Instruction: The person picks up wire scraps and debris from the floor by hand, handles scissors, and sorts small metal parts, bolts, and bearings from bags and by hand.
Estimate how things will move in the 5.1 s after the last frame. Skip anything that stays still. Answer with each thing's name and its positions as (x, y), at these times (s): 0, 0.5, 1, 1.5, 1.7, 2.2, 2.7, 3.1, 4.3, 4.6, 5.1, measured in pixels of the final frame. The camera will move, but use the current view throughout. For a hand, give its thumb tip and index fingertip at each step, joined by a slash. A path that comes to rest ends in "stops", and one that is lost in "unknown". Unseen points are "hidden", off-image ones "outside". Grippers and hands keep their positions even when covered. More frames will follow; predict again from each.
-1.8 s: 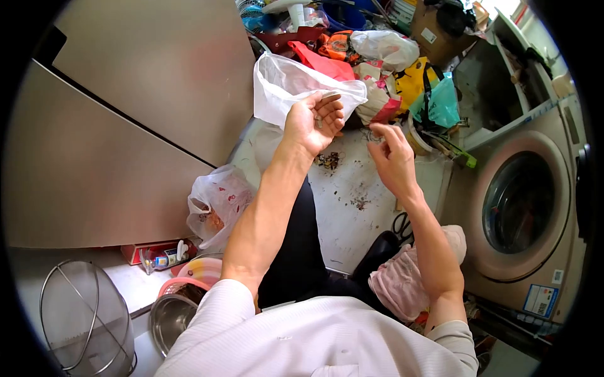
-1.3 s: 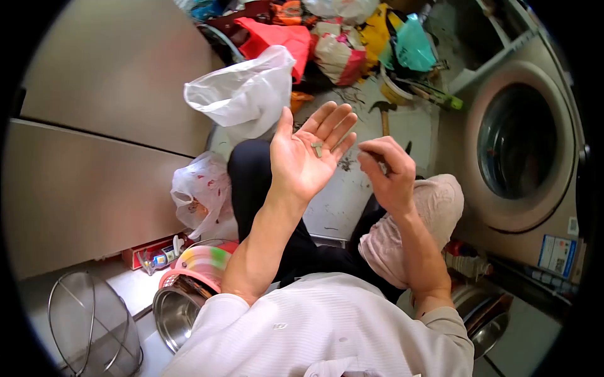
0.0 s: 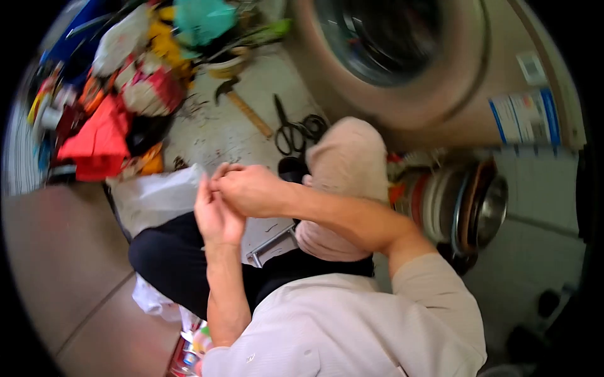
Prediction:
white mesh bag: (165, 196) (165, 196) (165, 196) (165, 196) (165, 196) (165, 196) (165, 196) (165, 196) (165, 196) (165, 196) (130, 196)
left hand: (204, 176)/(227, 165) (172, 191)/(196, 177) (180, 200)/(181, 194) (174, 208)/(188, 192) (171, 209)/(185, 194) (170, 208)/(183, 192) (171, 205)/(173, 195) (107, 275)/(99, 266) (152, 286)/(152, 281) (141, 302)/(139, 300) (96, 263)/(82, 263)
right hand: (229, 198)/(222, 191) (200, 218)/(198, 209) (193, 234)/(191, 227) (188, 243)/(187, 236) (187, 228)/(187, 222) (188, 214)/(189, 211) (177, 225)/(180, 221) (211, 179)/(213, 177) (197, 205)/(190, 194) (201, 179)/(190, 147) (53, 234)/(60, 226)

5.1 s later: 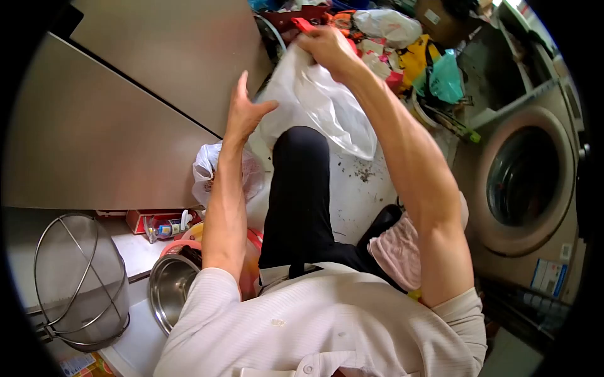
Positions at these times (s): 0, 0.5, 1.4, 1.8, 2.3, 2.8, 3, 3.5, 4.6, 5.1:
white mesh bag: (319, 104) (341, 58) (454, 153) (437, 155) (421, 143) stops
red fabric bag: (304, 25) (304, 25) (304, 25) (304, 25) (324, 41) (337, 53) stops
left hand: (268, 94)/(253, 79) outside (403, 126)/(403, 118) (384, 156)/(385, 150) (351, 140)/(348, 140) (320, 117)/(318, 116) (330, 116)/(327, 114) (328, 127)/(324, 122) (283, 95)/(285, 100) (270, 79)/(270, 89)
right hand: (297, 41)/(299, 47) outside (485, 145)/(487, 142) (452, 185)/(459, 182) (362, 88)/(362, 82) (314, 106)/(317, 97) (314, 107)/(311, 102) (324, 82)/(326, 75) (349, 88)/(356, 89) (367, 106)/(369, 105)

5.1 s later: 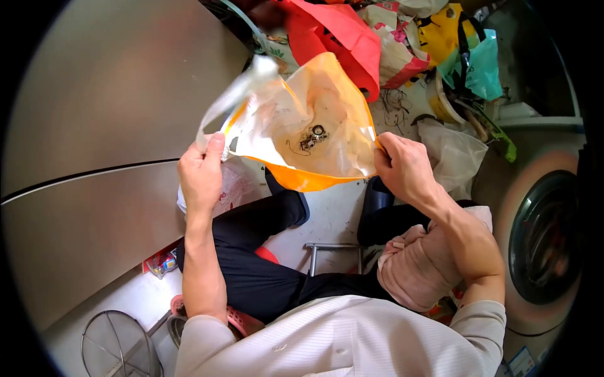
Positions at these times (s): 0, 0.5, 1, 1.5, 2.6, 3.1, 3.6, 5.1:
orange and white tote bag: (307, 127) (285, 145) (255, 175) (254, 169) (263, 177) (234, 175) (249, 168) (336, 292)
handful of bolts and metal parts: (312, 139) (282, 142) (255, 164) (255, 155) (259, 163) (229, 170) (261, 172) hidden
round ribbed metal wheel: hidden hidden (261, 158) (260, 151) (264, 158) (232, 163) hidden hidden
left hand: (217, 133)/(225, 140) (159, 144)/(179, 161) (125, 170)/(158, 197) (136, 162)/(155, 203) (142, 180)/(167, 218) (108, 188)/(134, 194) (162, 169)/(188, 207) (453, 355)/(445, 348)
right hand: (379, 151)/(383, 151) (361, 174)/(364, 171) (344, 205)/(339, 196) (344, 196)/(342, 188) (337, 195)/(343, 183) (341, 146)/(339, 130) (310, 182)/(305, 165) (286, 191)/(284, 191)

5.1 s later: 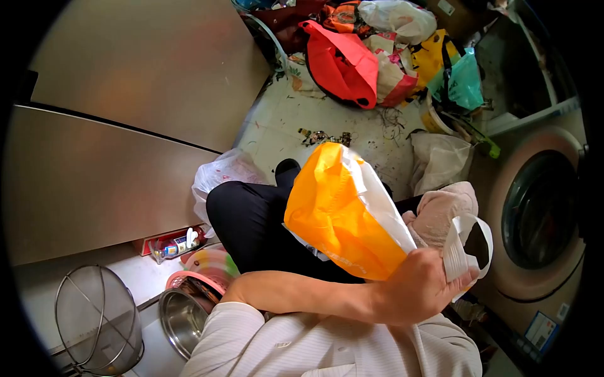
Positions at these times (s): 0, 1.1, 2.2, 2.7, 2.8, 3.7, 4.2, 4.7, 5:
orange and white tote bag: (344, 215) (367, 160) stops
handful of bolts and metal parts: hidden (355, 163) (339, 142) (348, 142) (348, 141) (340, 142) (342, 141) stops
left hand: (465, 278)/(454, 278) (319, 184)/(335, 189) (325, 123)/(343, 110) (335, 126)/(352, 114) (334, 125)/(352, 113) (323, 126)/(341, 112) (324, 124)/(344, 110) (328, 123)/(350, 108) (334, 125)/(354, 111)
right hand: (299, 166)/(297, 168) (362, 148)/(356, 150) (373, 128)/(368, 133) (365, 160)/(366, 149) (365, 157)/(367, 148) (368, 146)/(359, 147) (357, 165)/(353, 152) (359, 173)/(353, 157) (363, 159)/(358, 145)

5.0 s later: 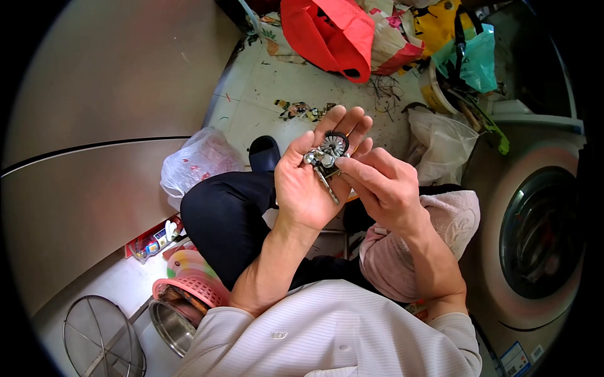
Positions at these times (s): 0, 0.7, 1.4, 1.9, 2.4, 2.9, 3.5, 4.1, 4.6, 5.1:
thin metal nail: hidden (345, 164) (383, 141) hidden hidden hidden hidden hidden hidden hidden
round ribbed metal wheel: (334, 145) (335, 146) (335, 152) (316, 145) (318, 141) (345, 146) (344, 148) (336, 152) (331, 149) (330, 147)
left hand: (310, 132)/(341, 106) (312, 134)/(344, 109) (314, 135)/(344, 119) (294, 130)/(320, 109) (294, 127)/(321, 106) (319, 135)/(356, 109) (322, 137)/(357, 112) (311, 140)/(352, 112) (300, 134)/(346, 106) (302, 133)/(343, 106)
right hand: (351, 176)/(344, 160) (359, 172)/(361, 162) (404, 133)/(391, 137) (370, 147)/(359, 152) (341, 184)/(345, 174) (352, 177)/(354, 163) (345, 173)/(348, 163) (342, 188)/(340, 186) (365, 168)/(368, 156) (364, 159)/(365, 146)

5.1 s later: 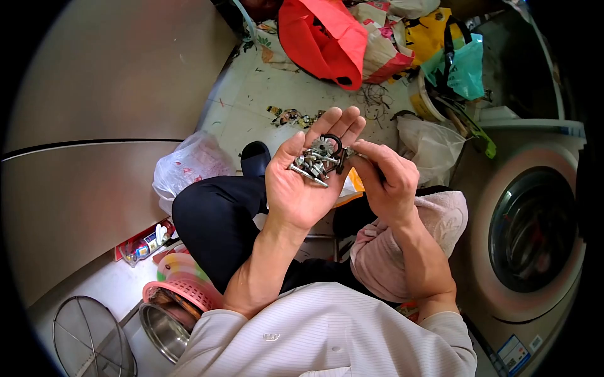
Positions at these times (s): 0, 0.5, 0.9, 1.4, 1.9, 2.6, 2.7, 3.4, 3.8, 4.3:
handful of bolts and metal parts: (319, 160) (326, 167) (325, 173) (317, 167) (324, 170) (301, 176) (295, 177) (307, 155) (312, 152) (312, 153)
round ribbed metal wheel: (326, 146) (337, 155) (335, 158) (332, 161) (339, 157) (436, 223) (423, 236) (411, 222) hidden hidden
left hand: (300, 132)/(338, 109) (314, 138)/(353, 122) (320, 140)/(359, 128) (301, 133)/(343, 118) (312, 137)/(351, 124) (309, 138)/(327, 150) (302, 137)/(321, 148) (315, 121)/(333, 129) stops
right hand: (357, 159)/(358, 146) (354, 162)/(353, 145) (351, 165)/(349, 157) (343, 179)/(341, 170) (349, 166)/(349, 155) (440, 225)/(434, 230) (424, 235)/(419, 240) (415, 225)/(414, 226) (419, 224)/(420, 224) (424, 220)/(426, 224)

